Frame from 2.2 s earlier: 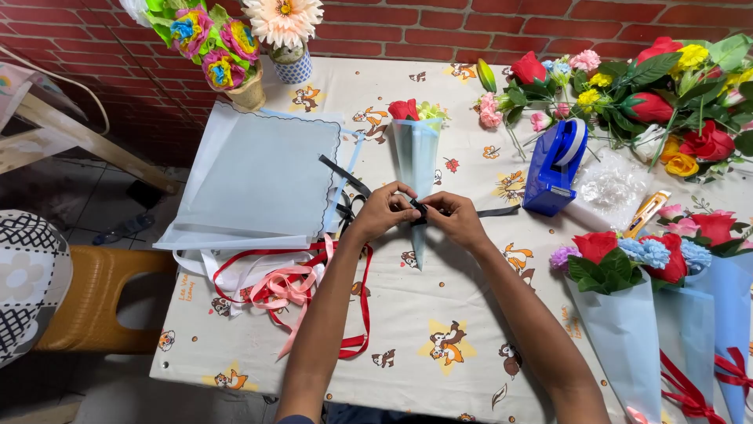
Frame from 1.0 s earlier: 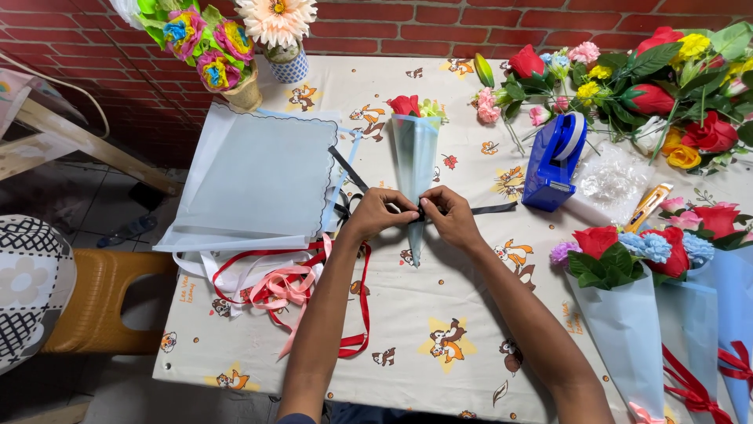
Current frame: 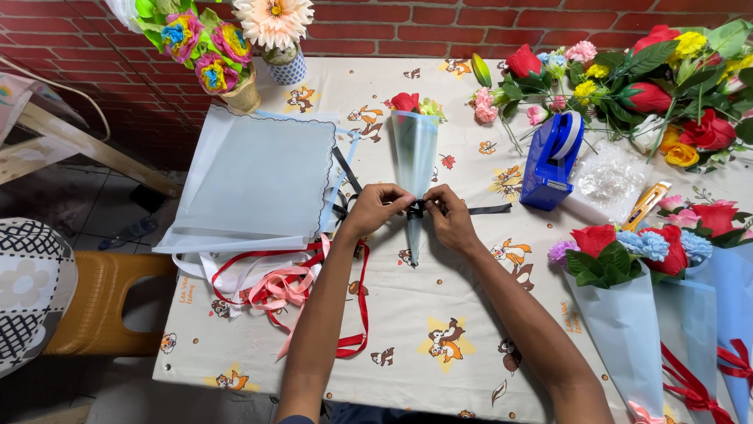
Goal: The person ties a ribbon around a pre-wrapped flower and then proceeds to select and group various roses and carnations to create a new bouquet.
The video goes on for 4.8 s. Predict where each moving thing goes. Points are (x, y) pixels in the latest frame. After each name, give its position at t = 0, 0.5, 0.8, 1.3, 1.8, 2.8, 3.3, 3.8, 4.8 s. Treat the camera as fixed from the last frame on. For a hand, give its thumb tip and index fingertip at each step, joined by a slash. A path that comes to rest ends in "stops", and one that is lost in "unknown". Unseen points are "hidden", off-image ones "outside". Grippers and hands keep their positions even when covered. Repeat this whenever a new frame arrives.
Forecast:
black ribbon bow: (415, 208) (405, 200) (408, 197) (406, 200) (405, 199) (411, 197) (418, 188) (417, 195) (410, 198)
left hand: (411, 200)/(412, 199) (390, 189)/(384, 176) (377, 185)/(371, 177) (388, 192)/(387, 209) (384, 188)/(383, 163) (396, 182)/(396, 178) (393, 180)/(388, 172) (391, 180)/(385, 170) (388, 182)/(390, 176)
right hand: (429, 199)/(425, 198) (428, 204)/(430, 205) (436, 201)/(436, 203) (443, 198)/(446, 216) (428, 202)/(428, 184) (431, 201)/(431, 200) (446, 194)/(452, 183) (443, 191)/(450, 179) (436, 194)/(438, 185)

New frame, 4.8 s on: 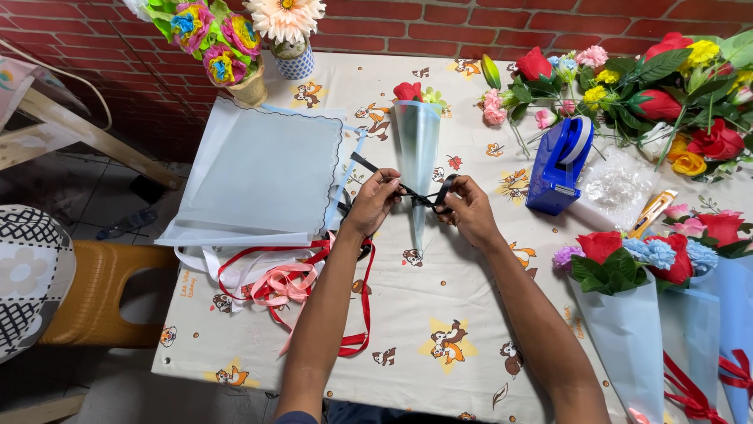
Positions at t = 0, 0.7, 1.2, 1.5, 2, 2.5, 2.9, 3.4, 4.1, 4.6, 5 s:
left hand: (396, 182)/(398, 176) (405, 185)/(403, 177) (394, 178)/(392, 174) (390, 174)/(386, 171) (399, 175)/(396, 171) (422, 195)/(423, 190) (422, 195)/(422, 192) (422, 194)/(422, 192) (409, 185)/(396, 209) (425, 207)/(416, 209) (433, 209)/(426, 205)
right hand: (444, 196)/(446, 187) (434, 200)/(439, 198) (438, 200)/(441, 199) (439, 199)/(439, 197) (447, 196)/(446, 193) (448, 199)/(448, 198) (449, 196)/(447, 192) (450, 191)/(450, 187) (442, 200)/(450, 199) (445, 195)/(453, 197) (459, 178)/(465, 176)

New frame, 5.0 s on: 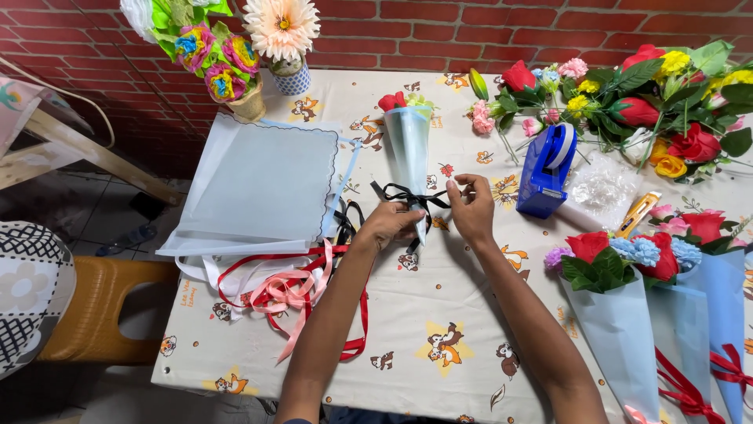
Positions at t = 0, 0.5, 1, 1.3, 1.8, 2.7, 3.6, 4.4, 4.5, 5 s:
red rose bouquet in light blue wrap: (409, 157) (411, 163) (420, 169) (432, 176) (448, 161) (717, 141) (720, 301) (708, 296) stops
black ribbon bow: (416, 200) (415, 212) (418, 224) (428, 239) (438, 234) (672, 266) (736, 372) (715, 375) stops
left hand: (426, 214)/(419, 211) (431, 230)/(426, 218) (432, 246)/(425, 227) (438, 258)/(433, 241) (444, 262)/(441, 255) (440, 256)/(443, 243) (443, 259)/(448, 250) (430, 232)/(437, 228) (421, 212)/(429, 208) (336, 130)/(373, 124)
right hand: (450, 183)/(455, 181) (410, 174)/(407, 181) (426, 169)/(422, 172) (436, 162)/(433, 158) (446, 138)/(450, 131) (742, 137)/(737, 100) (748, 278)/outside outside/(751, 301) (647, 305)/(645, 310) (347, 299)/(320, 318)

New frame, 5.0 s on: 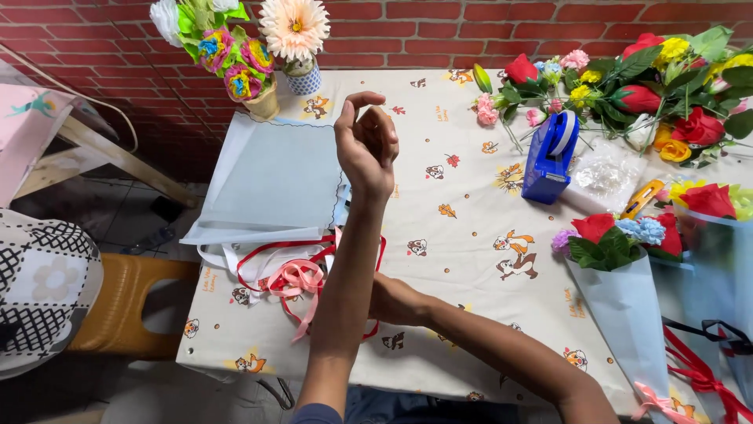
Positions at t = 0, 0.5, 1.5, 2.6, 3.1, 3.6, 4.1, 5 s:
loose red ribbon: (288, 244) (288, 244) (345, 301) (332, 278) (333, 268) (324, 273) (298, 277) (293, 283)
loose pink ribbon: (296, 279) (296, 279) (296, 279) (296, 279) (294, 262) stops
left hand: (347, 105)/(380, 98) (358, 86)/(397, 87) (327, 339)/(328, 330) (308, 310)/(309, 294) (346, 303)/(321, 269) (316, 285)/(316, 277) (275, 285)/(278, 260) (264, 228)/(267, 219)
right hand: (359, 271)/(334, 291) (337, 305)/(332, 327) (367, 263)/(362, 257) (363, 283)/(352, 274) (345, 288)/(334, 277) (350, 275)/(347, 272) (354, 266)/(353, 262) (354, 268)/(349, 262)

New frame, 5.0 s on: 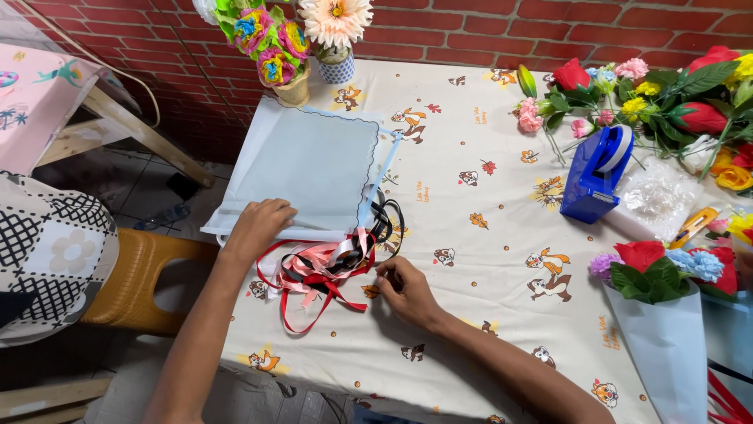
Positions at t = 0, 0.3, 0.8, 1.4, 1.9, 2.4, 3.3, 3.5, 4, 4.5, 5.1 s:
translucent wrapping sheet with wavy black edge: (306, 168) (317, 164) (420, 169) (470, 182) stops
pink carnation sprig: (529, 117) (529, 117) (529, 117) (529, 117) (529, 117) (529, 117) (529, 117) (529, 117) (529, 117) (529, 117) (539, 37)
left hand: (290, 225)/(293, 215) (293, 195)/(296, 193) (450, 221)/(455, 220) (469, 251)/(470, 227) (481, 270)/(477, 238) (466, 249)/(468, 223) (482, 273)/(468, 222) (471, 255)/(466, 221) (474, 265)/(468, 220) (477, 261)/(466, 215) (474, 265)/(463, 216)
right hand: (383, 278)/(378, 272) (386, 276)/(385, 267) (466, 200)/(488, 187) (520, 199)/(570, 167) (475, 204)/(479, 184) (483, 204)/(498, 183) (478, 204)/(499, 182) (478, 203)/(499, 182) (507, 176)/(514, 186) (578, 114)/(580, 107) (572, 63)/(564, 67)

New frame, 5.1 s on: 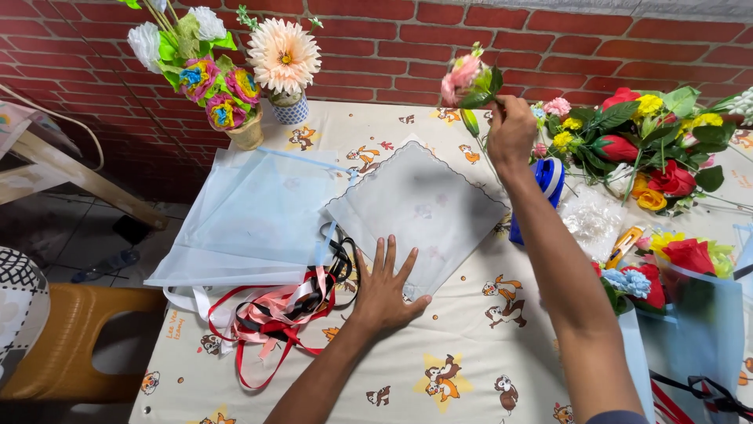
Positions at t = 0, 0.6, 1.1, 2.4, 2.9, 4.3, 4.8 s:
pink carnation sprig: (469, 82) (463, 139) (458, 167) (407, 129) (436, 131) (434, 126) (400, 113)
red rose stem: (508, 116) (508, 116) (508, 116) (508, 116) (508, 116) (535, 9) (525, 109)
left hand: (428, 297)/(415, 249) (432, 288)/(413, 244) (460, 215)/(462, 204) (408, 177)/(404, 187) (405, 172)/(407, 179) (406, 174)/(410, 180) (390, 169)/(397, 171)
right hand: (500, 106)/(494, 108) (456, 192)/(456, 184) (466, 208)/(464, 206) (456, 192)/(457, 199) (528, 144)/(529, 145) (533, 74)/(532, 71) (467, 185)/(469, 176)

